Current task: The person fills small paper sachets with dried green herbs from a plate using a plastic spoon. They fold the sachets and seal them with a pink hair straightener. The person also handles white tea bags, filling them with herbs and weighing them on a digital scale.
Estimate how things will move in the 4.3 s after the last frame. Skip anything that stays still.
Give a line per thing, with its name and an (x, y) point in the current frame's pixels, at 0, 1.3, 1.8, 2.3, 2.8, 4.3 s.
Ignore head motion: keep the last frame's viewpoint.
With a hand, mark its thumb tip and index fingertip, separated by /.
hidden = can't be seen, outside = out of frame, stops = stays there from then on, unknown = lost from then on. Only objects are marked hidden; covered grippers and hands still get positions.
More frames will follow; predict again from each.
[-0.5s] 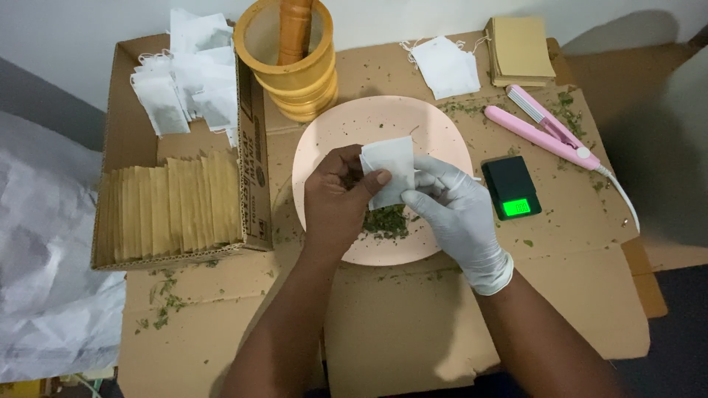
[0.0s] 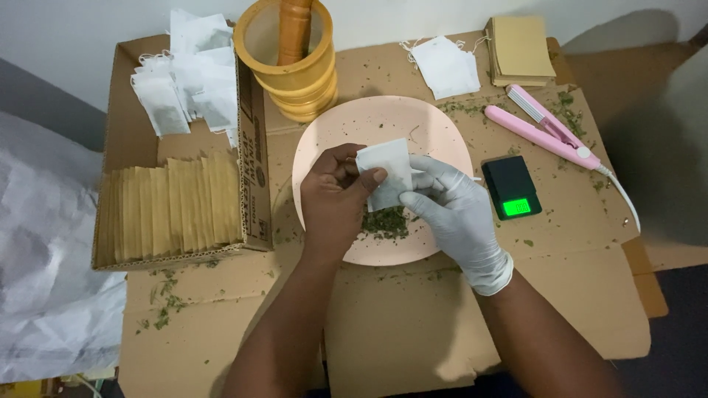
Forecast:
white tea bag with herbs: (385, 174) (526, 168) (516, 170) stops
left hand: (381, 167)/(363, 149) (366, 161)/(354, 133) (355, 158)/(340, 127) (352, 156)/(340, 129) (347, 154)/(334, 127) (351, 156)/(339, 130)
right hand: (400, 198)/(408, 156) (541, 186)/(531, 166) (561, 155)/(563, 139) (574, 144)/(566, 130) (574, 145)/(567, 131) (582, 145)/(567, 134)

